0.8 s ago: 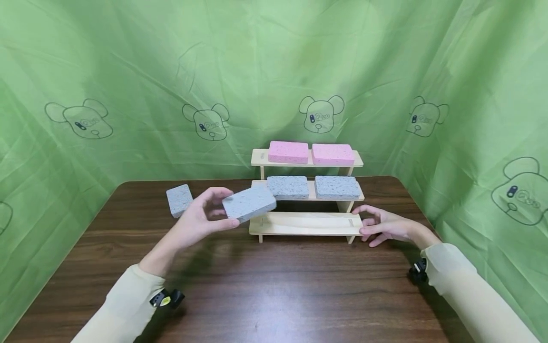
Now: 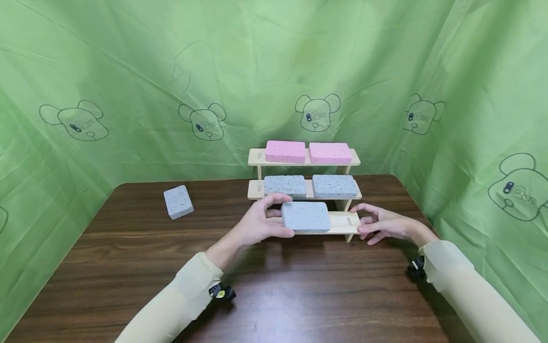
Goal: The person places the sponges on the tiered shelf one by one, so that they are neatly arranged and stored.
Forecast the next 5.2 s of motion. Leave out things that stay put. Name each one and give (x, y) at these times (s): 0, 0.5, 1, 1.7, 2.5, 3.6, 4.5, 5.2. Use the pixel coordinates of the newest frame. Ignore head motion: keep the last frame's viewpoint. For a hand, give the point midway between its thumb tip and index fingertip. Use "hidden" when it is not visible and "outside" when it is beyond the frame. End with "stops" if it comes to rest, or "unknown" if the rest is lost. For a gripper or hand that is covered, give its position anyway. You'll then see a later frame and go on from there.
blue-gray rectangular sponge: (306, 216) (330, 225) (332, 223) (330, 217) stops
left hand: (291, 219) (318, 228) (323, 226) (321, 222) (318, 220) (238, 210) (171, 201) (175, 201)

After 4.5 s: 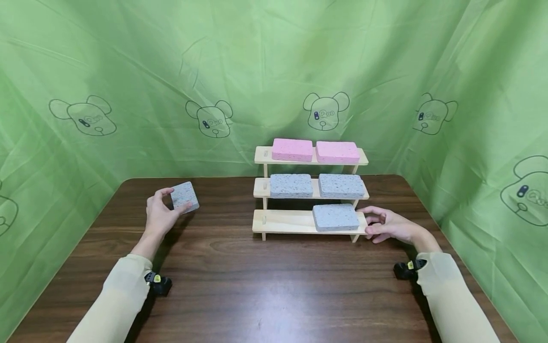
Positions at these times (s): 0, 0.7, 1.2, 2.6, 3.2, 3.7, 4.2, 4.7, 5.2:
blue-gray rectangular sponge: (185, 196) (185, 196) (186, 195) (184, 192) (185, 192) (185, 191) (187, 191) (201, 207) (201, 212)
left hand: (177, 198) (181, 198) (183, 198) (180, 197) (178, 196) (178, 195) (180, 194) (190, 208) (188, 214)

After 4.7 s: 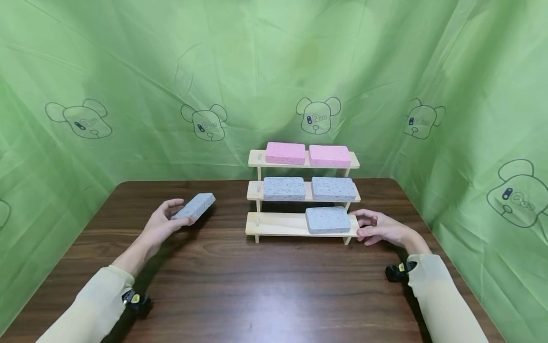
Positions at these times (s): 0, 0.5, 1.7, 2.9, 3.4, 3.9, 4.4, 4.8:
blue-gray rectangular sponge: (194, 209) (194, 213) (239, 226) (280, 220) stops
left hand: (183, 210) (182, 216) (223, 226) (263, 226) (261, 229) (263, 228) stops

